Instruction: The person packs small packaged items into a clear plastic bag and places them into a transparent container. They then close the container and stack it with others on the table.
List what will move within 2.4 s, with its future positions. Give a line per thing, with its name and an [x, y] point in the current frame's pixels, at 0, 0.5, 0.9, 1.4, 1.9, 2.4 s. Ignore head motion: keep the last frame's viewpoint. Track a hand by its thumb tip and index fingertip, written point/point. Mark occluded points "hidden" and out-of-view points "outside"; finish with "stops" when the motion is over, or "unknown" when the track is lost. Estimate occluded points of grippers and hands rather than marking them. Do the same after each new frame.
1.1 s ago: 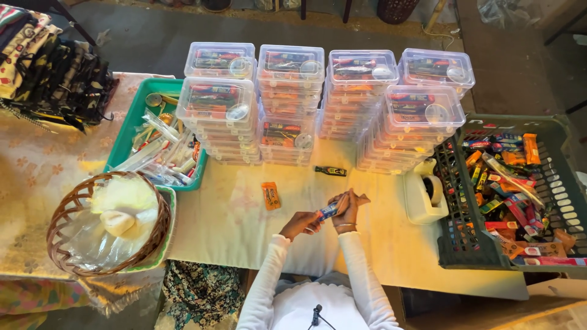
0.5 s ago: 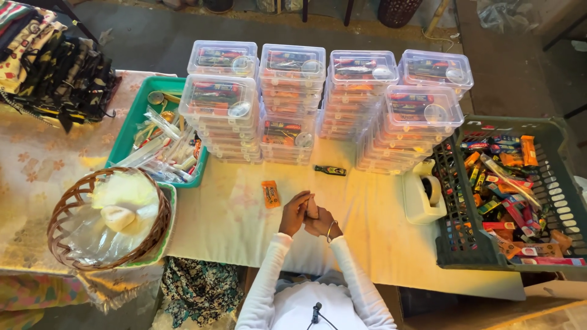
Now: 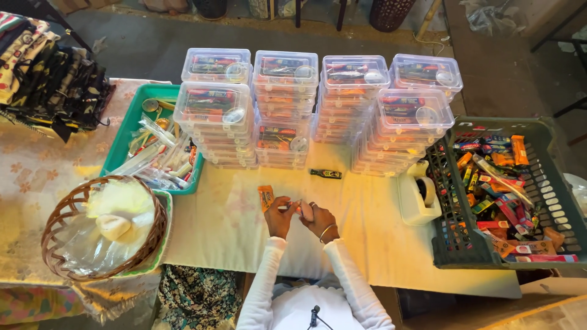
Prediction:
small red and blue tube: [293, 207] [313, 206] [313, 203] [313, 200] [313, 196] hidden
small pinkish-brown packet: [306, 211] [319, 210] [322, 202] [331, 205] [322, 197] [314, 199]
left hand: [298, 202]/[290, 199] [313, 201]/[313, 200] [323, 190]/[315, 199] [328, 200]/[325, 198] [306, 187]/[307, 186] [305, 188]/[308, 189]
right hand: [300, 218]/[309, 210] [308, 221]/[313, 217] [318, 220]/[322, 207] [326, 214]/[333, 205] [316, 211]/[322, 199] [309, 213]/[318, 201]

